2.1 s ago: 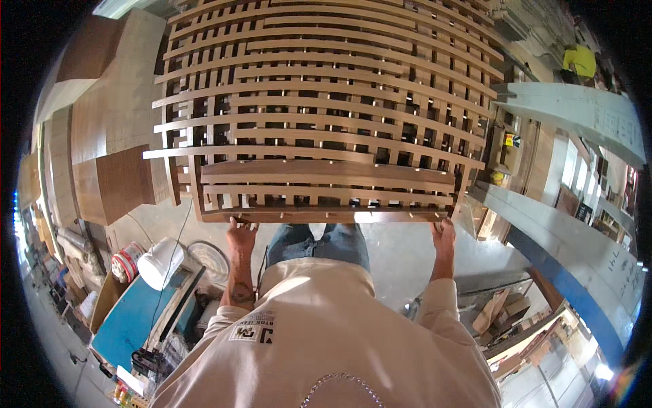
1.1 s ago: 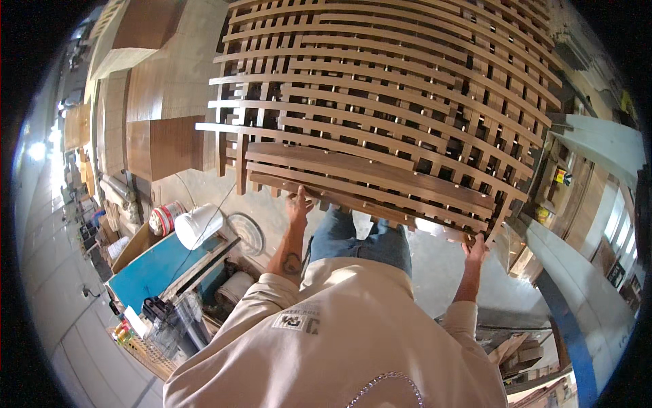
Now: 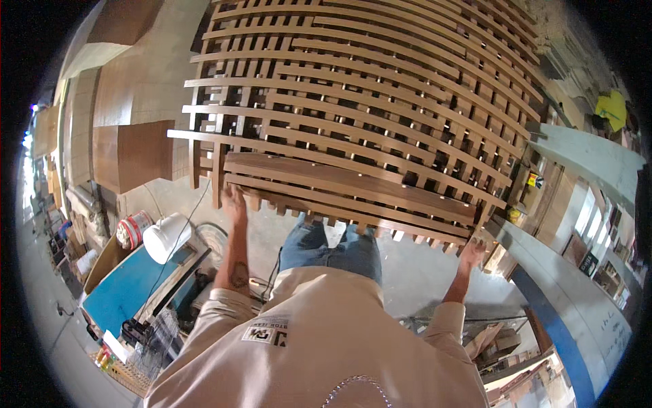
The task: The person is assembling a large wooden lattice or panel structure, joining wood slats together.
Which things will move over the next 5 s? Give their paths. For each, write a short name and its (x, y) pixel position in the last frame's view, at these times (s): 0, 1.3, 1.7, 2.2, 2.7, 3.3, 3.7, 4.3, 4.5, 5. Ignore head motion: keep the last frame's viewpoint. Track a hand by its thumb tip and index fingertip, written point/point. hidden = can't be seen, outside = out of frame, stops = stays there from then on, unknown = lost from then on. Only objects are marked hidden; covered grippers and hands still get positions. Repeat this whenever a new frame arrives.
wooden slat with dowels: (351, 176) (346, 187) (344, 192) (340, 193) (342, 193) (342, 191) (342, 191) (344, 191) (343, 190) (328, 187)
wooden slat with dowels: (349, 187) (349, 187) (349, 187) (349, 187) (341, 204) (344, 208) (340, 205) (343, 203) (342, 202) (336, 198)
left hand: (231, 188)/(232, 187) (231, 153)/(229, 159) (222, 167)/(218, 172) (228, 174)/(221, 177) (229, 170)/(218, 169) (218, 178)/(215, 188) (220, 168)/(215, 179) (220, 169)/(218, 177) (223, 169)/(221, 174) (227, 172)/(224, 168)
right hand: (471, 240)/(472, 238) (476, 208)/(478, 213) (476, 218)/(478, 220) (468, 218)/(470, 225) (466, 222)/(469, 226) (479, 228)/(476, 235) (470, 223)/(467, 234) (468, 222)/(466, 235) (467, 219)/(464, 231) (461, 214)/(468, 218)

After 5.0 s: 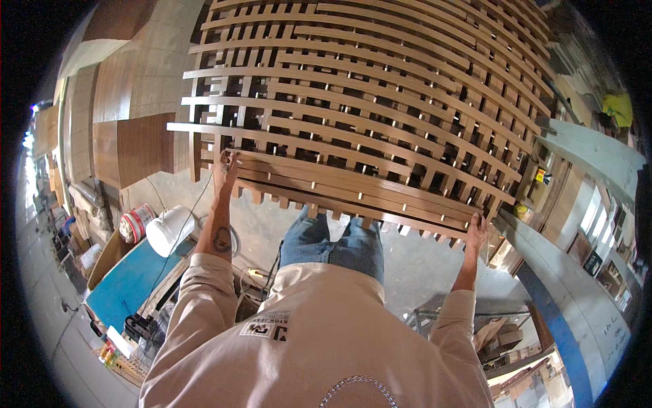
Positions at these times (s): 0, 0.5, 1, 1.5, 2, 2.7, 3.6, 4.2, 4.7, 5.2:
wooden slat with dowels: (289, 141) (289, 141) (303, 134) (335, 154) (363, 164) (389, 168) (373, 184) stops
wooden slat with dowels: hidden hidden hidden hidden (365, 141) (365, 141) (370, 157) (375, 164) (374, 166) (363, 162)
left hand: (253, 154)/(251, 150) (261, 141)/(251, 129) (296, 144)/(299, 129) (353, 170)/(358, 149) (358, 169)/(352, 150) (349, 165)/(344, 153) (367, 165)/(371, 148) (366, 169)/(371, 154) (360, 164)/(361, 149) (356, 144)/(360, 130)
right hand: (485, 225)/(491, 230) (482, 213)/(492, 211) (413, 186)/(417, 170) (469, 217)/(473, 201) (480, 209)/(488, 204) (487, 210)/(496, 209) (446, 199)/(449, 184) (447, 199)/(454, 189) (457, 195)/(462, 184) (455, 186)/(460, 175)

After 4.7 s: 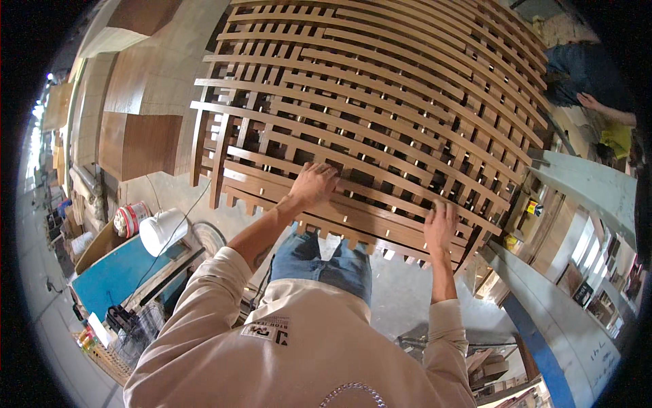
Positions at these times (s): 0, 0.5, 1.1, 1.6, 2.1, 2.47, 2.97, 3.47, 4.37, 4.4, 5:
wooden slat with dowels: (344, 185) (334, 181) (316, 217) (350, 206) (377, 208) (377, 208) (377, 208) hidden hidden hidden hidden
wooden slat with dowels: hidden (290, 126) (290, 126) (290, 126) (290, 126) (321, 134) (339, 159) (357, 189) (346, 183) stops
left hand: (333, 184)/(334, 169) (329, 164)/(333, 150) (276, 209)/(279, 193) (292, 213)/(293, 191) (301, 172)/(309, 161) (298, 136)/(305, 122) (285, 150)/(295, 138) (298, 199)/(305, 185) (307, 176)/(308, 160) (311, 165)/(311, 148) (288, 166)/(295, 151)
right hand: (429, 211)/(434, 200) (427, 202)/(433, 191) (383, 247)/(388, 233) (383, 241)/(392, 223) (402, 211)/(406, 200) (399, 171)/(404, 161) (428, 198)/(430, 190) (450, 242)/(449, 230) (452, 228)/(453, 208) (453, 218)/(457, 197) (431, 223)/(438, 211)

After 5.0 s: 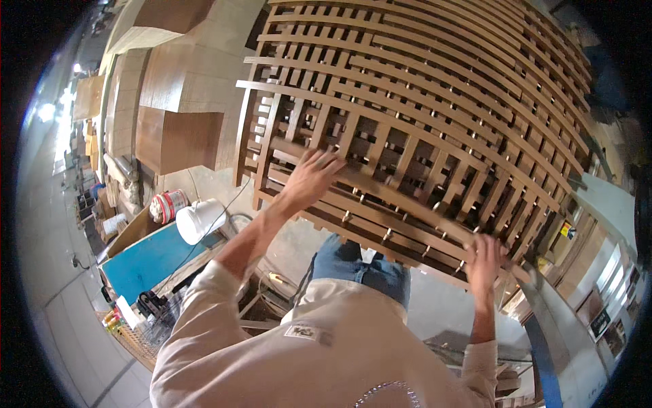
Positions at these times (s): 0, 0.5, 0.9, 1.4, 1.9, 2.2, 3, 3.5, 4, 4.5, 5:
wooden slat with dowels: (392, 196) (375, 231) (375, 235) (375, 235) (375, 235) (375, 235) hidden hidden hidden hidden hidden
wooden slat with dowels: (346, 105) (346, 105) (346, 105) (363, 119) (393, 199) (395, 196) (390, 199) hidden hidden hidden hidden
wooden slat with dowels: hidden hidden hidden (458, 133) (458, 133) (458, 133) (454, 135) (393, 226) (387, 230) (384, 235) (384, 235)
wooden slat with dowels: hidden hidden hidden hidden (357, 74) (357, 74) (357, 74) (357, 74) (357, 74) (374, 80) (386, 121)
left hand: (336, 178)/(344, 163) (319, 218)/(320, 207) (342, 173)/(339, 159) (340, 118)/(344, 103) (354, 192)/(358, 178) (366, 196)/(365, 178) (391, 115)/(398, 101) (331, 214)/(335, 200) (338, 219)/(337, 203) (377, 101)/(379, 83) (341, 112)/(349, 93)
right hand: (471, 247)/(479, 235) (440, 269)/(445, 262) (456, 221)/(461, 216) (467, 179)/(468, 165) (507, 263)/(514, 250) (501, 260)/(505, 245) (505, 175)/(513, 164) (455, 266)/(462, 254) (447, 270)/(453, 259) (487, 150)/(492, 134) (503, 191)/(505, 177)

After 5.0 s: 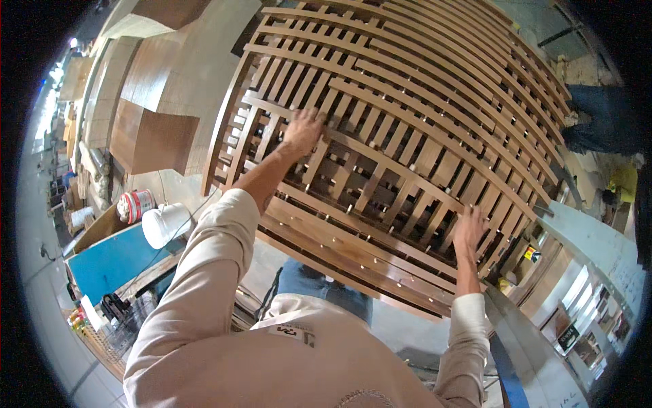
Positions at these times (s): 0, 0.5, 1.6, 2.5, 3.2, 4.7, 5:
wooden slat with dowels: (357, 146) (372, 250) hidden hidden hidden hidden hidden
bundle of wooden slats: hidden hidden (378, 273) (375, 256) (426, 365) outside outside
left hand: (314, 133)/(324, 115) (301, 224)/(313, 208) (398, 236)/(381, 212) (376, 226)/(366, 212) (418, 319)/(412, 309) unknown
right hand: (465, 218)/(469, 205) (482, 301)/(493, 289) (359, 280)/(359, 266) (347, 276)/(351, 256) (383, 372)/(385, 353) outside outside

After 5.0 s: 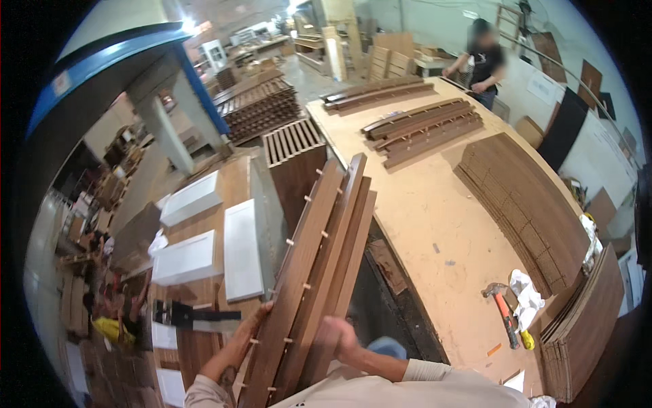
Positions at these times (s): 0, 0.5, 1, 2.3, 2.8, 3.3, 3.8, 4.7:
bundle of wooden slats: (306, 291) (386, 135) (435, 123) (470, 136) hidden hidden hidden hidden
right hand: (329, 321)/(319, 323) (401, 163)/(391, 167) (458, 130)/(454, 136) (406, 369)/(402, 372) (329, 384)/(328, 382) outside outside unknown

